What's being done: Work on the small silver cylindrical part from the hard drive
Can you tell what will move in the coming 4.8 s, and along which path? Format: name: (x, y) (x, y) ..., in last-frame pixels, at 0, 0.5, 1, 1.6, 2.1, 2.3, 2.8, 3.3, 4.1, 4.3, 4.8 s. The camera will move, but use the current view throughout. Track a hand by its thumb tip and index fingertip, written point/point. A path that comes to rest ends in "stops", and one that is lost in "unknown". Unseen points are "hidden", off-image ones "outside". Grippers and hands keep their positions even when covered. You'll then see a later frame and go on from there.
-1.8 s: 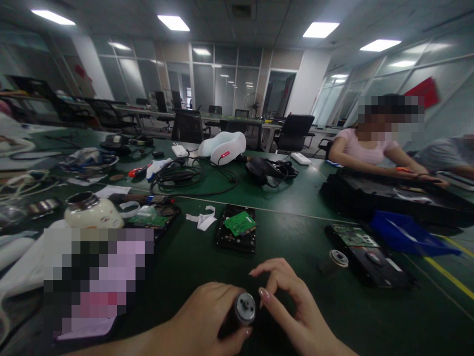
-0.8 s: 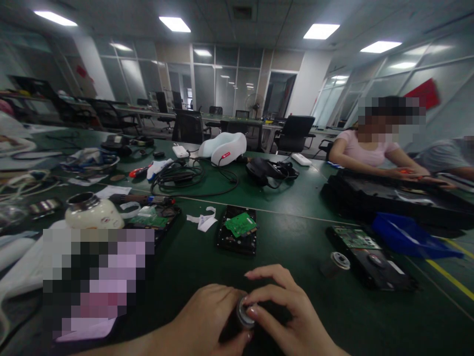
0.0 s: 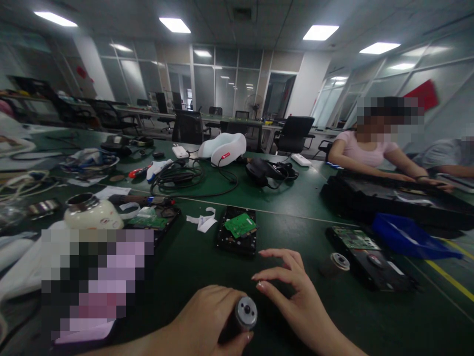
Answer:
right hand: (255, 281)/(251, 282) (249, 301)/(250, 311) (256, 308)/(241, 302) (257, 312)/(243, 303) (250, 313)/(234, 302) (247, 306)/(240, 305) (251, 289)/(245, 280) (248, 302)/(242, 305) (255, 310)/(236, 297) (261, 296)/(251, 310) (250, 302)/(243, 303)

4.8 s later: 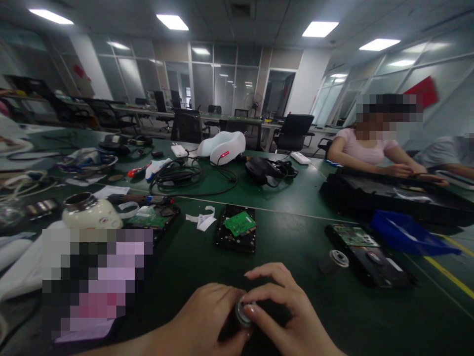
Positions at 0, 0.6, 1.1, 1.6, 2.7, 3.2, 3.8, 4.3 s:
right hand: (250, 300)/(243, 301) (252, 286)/(247, 280) (247, 309)/(240, 305) (245, 311)/(239, 304) (244, 320)/(253, 303) (244, 322)/(251, 302) (249, 311)/(239, 297) (248, 294)/(248, 297)

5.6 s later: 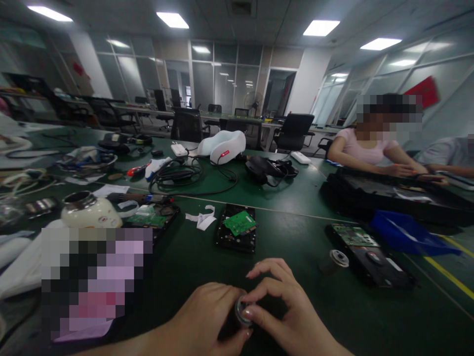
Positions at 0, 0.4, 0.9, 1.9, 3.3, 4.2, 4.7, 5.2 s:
right hand: (243, 306)/(246, 307) (245, 321)/(237, 283) (252, 299)/(239, 288) (253, 275)/(250, 275) (256, 298)/(247, 296) (255, 279)/(250, 278) (245, 305)/(246, 306) (242, 327)/(239, 299)

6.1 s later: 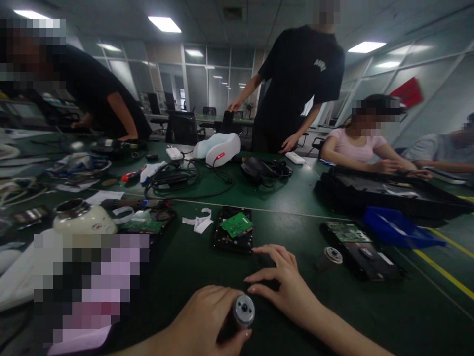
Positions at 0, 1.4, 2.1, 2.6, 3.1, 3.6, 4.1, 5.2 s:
left hand: (239, 330)/(247, 313) (237, 331)/(246, 317) (239, 333)/(249, 312) (245, 314)/(257, 304) (231, 278)/(237, 278) (229, 279)/(233, 278) (253, 303)/(254, 307) (227, 262)/(225, 259)
right hand: (250, 285)/(245, 278) (239, 315)/(232, 297) (265, 296)/(257, 289) (234, 351)/(225, 294) (234, 344)/(227, 296) (238, 343)/(230, 300) (238, 342)/(229, 303) (237, 342)/(232, 304)

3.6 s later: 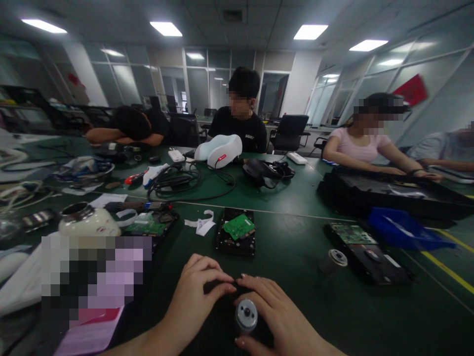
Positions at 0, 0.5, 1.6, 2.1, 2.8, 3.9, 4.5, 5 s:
left hand: (232, 282)/(236, 281) (256, 307)/(257, 312) (229, 265)/(227, 262) (240, 288)/(235, 288) (243, 291)/(244, 290) (245, 316)/(255, 306) (230, 284)/(231, 274) (237, 299)/(240, 296)
right hand: (241, 348)/(233, 304) (241, 347)/(232, 307) (241, 348)/(235, 308) (240, 345)/(234, 302) (241, 349)/(237, 306) (246, 342)/(239, 314) (241, 350)/(236, 306) (242, 352)/(235, 307)

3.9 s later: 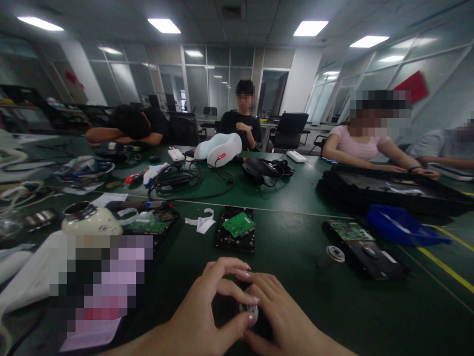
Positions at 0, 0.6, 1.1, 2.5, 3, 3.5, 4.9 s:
small silver cylindrical motor: (248, 312) (248, 313) (248, 313) (253, 308) (243, 300) (252, 307) outside
left hand: (245, 310)/(254, 300) (230, 280)/(231, 270) (237, 294)/(240, 291) (251, 311)/(258, 302) unknown
right hand: (246, 334)/(239, 308) (241, 343)/(236, 301) (242, 344)/(235, 302) (241, 317)/(243, 298) (233, 302)/(245, 293) (239, 319)/(252, 299) outside

